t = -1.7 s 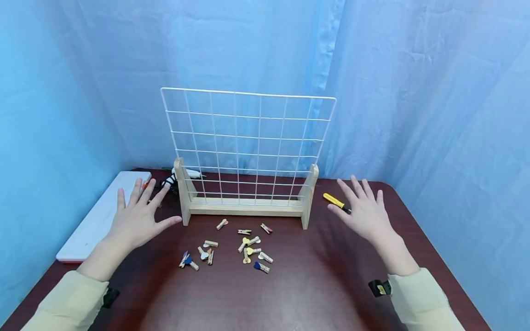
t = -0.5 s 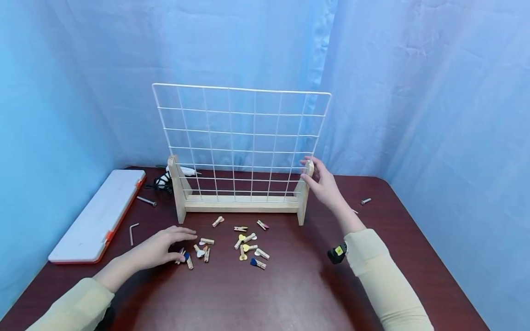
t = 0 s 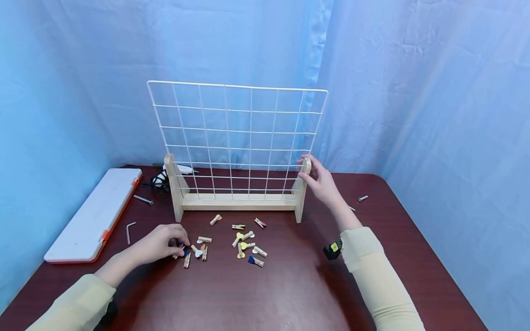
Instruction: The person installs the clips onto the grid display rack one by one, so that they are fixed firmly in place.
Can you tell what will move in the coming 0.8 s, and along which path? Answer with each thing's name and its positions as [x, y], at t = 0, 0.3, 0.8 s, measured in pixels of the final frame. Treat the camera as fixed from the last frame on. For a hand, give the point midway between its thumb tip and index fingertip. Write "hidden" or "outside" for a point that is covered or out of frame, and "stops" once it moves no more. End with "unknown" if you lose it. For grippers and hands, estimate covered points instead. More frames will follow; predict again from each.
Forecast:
purple heart wooden clip: [178, 252] [180, 244] [174, 213]
left hand: [193, 247] [193, 242] [183, 209]

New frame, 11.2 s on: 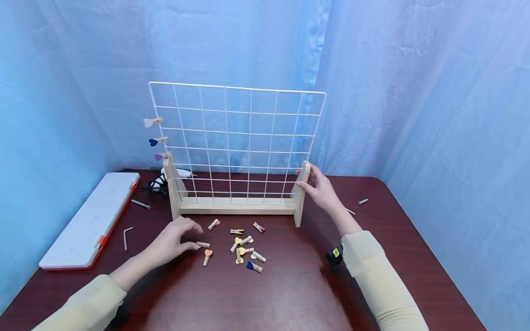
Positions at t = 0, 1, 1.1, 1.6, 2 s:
white heart wooden clip: [202, 245] [196, 216] [188, 202] [139, 119] [138, 97]
left hand: [206, 237] [199, 213] [193, 197] [137, 112] [133, 91]

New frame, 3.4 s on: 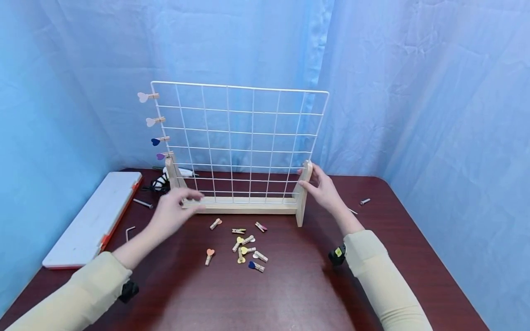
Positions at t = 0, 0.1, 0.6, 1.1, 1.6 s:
orange heart wooden clip: [209, 257] [209, 257] [208, 258] [209, 213] [176, 97]
left hand: [209, 201] [214, 217] [218, 254] [218, 208] [182, 88]

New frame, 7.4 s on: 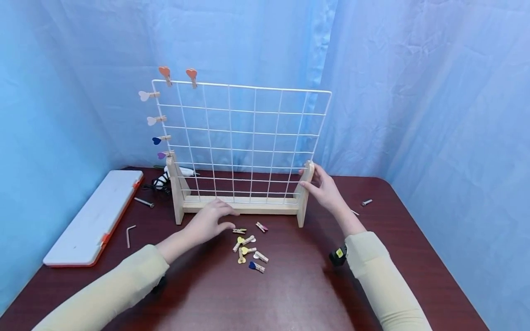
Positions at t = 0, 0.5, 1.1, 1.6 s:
yellow heart wooden clip: [239, 231] [241, 230] [236, 225] [238, 203]
left hand: [242, 218] [251, 227] [245, 227] [246, 207]

